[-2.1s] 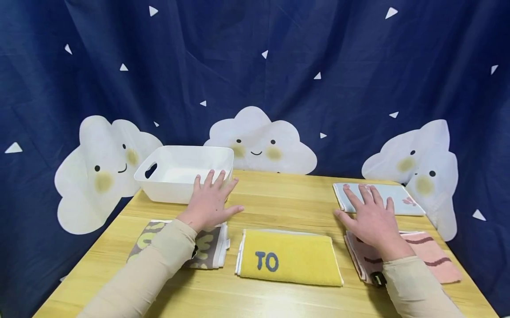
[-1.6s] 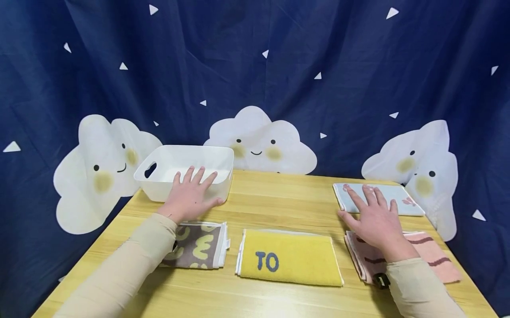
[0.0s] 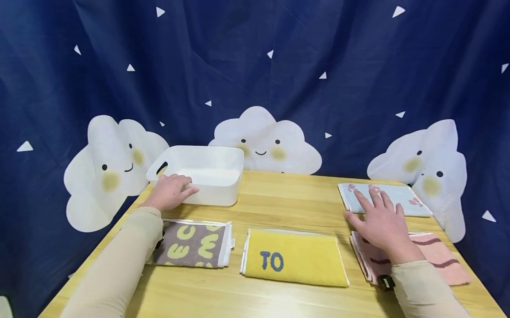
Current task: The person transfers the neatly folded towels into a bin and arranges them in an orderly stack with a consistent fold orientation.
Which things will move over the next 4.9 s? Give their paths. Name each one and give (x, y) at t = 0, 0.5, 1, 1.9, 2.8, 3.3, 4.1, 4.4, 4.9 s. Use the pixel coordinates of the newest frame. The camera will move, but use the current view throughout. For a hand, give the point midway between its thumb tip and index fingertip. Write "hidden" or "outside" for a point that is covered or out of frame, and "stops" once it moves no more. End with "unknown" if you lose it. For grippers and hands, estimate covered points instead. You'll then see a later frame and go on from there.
white plastic bin: (196, 175) (219, 177) (237, 179) (287, 182) (299, 174) stops
left hand: (192, 189) (215, 192) (234, 196) (287, 200) (272, 199) (251, 223) (247, 248) (248, 249) (249, 245)
right hand: (350, 202) (348, 200) (347, 199) (351, 201) (342, 213) (337, 233) (332, 253) stops

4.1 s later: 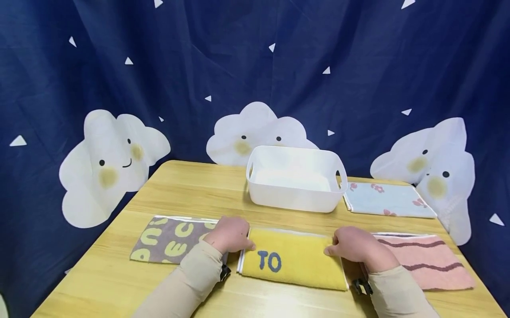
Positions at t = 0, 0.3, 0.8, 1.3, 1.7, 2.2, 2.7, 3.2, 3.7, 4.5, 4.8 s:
yellow towel with blue letters: (292, 258) (292, 259) (290, 256) (292, 231) (290, 220) (295, 200) (297, 177) (296, 170) (294, 181) stops
left hand: (245, 247) (246, 248) (248, 244) (247, 222) (244, 210) (247, 191) (255, 167) (258, 161) (257, 163) (255, 164) (252, 166)
right hand: (332, 255) (332, 255) (331, 253) (332, 225) (333, 213) (342, 197) (341, 173) (335, 164) (334, 167) (337, 166) (345, 173)

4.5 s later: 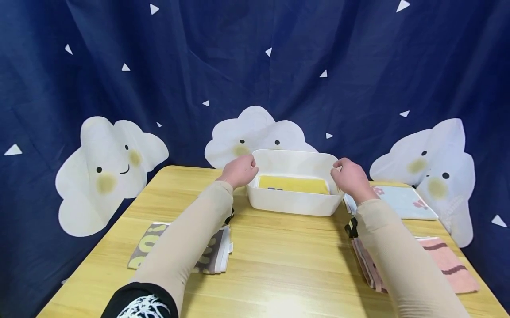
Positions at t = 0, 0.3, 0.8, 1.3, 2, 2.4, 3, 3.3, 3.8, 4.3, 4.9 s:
brown towel with yellow letters: (151, 245) (151, 245) (151, 245) (151, 245) (181, 245) (192, 240) (239, 235) (265, 239) (289, 242) stops
left hand: (253, 168) (250, 170) (241, 187) (222, 227) (201, 257) (212, 250) (260, 247) (287, 251) (313, 254) (298, 252) (247, 230)
right hand: (336, 169) (344, 175) (342, 178) (343, 179) (343, 180) (343, 179) (343, 176) (343, 176) (343, 176) (350, 178) (334, 237)

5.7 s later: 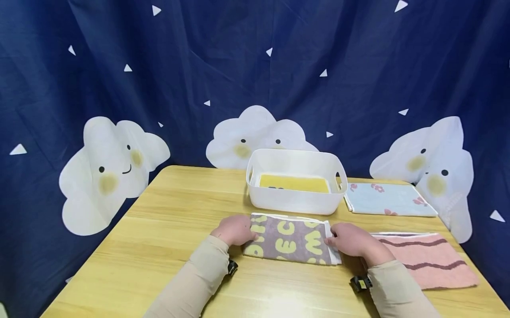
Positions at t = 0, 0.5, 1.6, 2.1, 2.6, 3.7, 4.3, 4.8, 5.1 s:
brown towel with yellow letters: (292, 238) (291, 230) (294, 188) (296, 169) (295, 172) (292, 182) stops
pink towel with wavy stripes: (416, 259) (416, 259) (416, 259) (416, 259) (416, 259) (416, 259) (416, 259) (401, 263) (388, 257)
left hand: (250, 239) (250, 228) (251, 183) (259, 166) (260, 168) (247, 166) stops
right hand: (328, 242) (327, 231) (336, 187) (334, 171) (332, 173) (343, 172) (376, 199) (383, 245) unknown

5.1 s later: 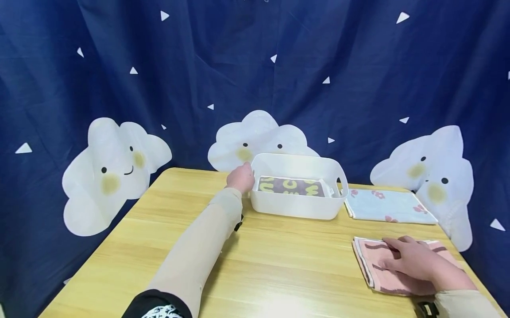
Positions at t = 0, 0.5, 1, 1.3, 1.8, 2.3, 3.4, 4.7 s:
pink towel with wavy stripes: (393, 262) (375, 254) (328, 251) (302, 247) (297, 244) (298, 245) (297, 244) (296, 211)
left hand: (249, 169) (249, 170) (249, 169) (248, 169) (249, 170) (251, 187) (259, 240) (258, 203)

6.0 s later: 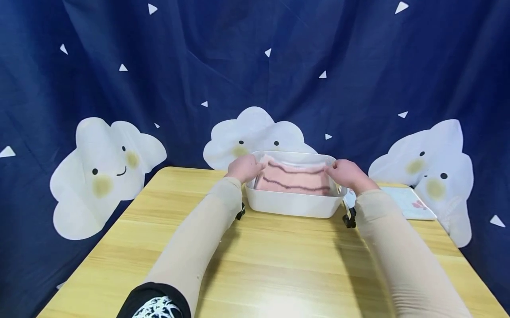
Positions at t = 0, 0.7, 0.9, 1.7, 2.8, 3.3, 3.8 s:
light blue floral towel: (406, 203) (406, 203) (406, 203) (406, 203) (394, 206) (398, 218) (408, 246)
left hand: (259, 169) (247, 169) stops
right hand: (331, 173) (329, 171) (339, 170) (373, 192) (365, 201) (369, 212) (380, 238)

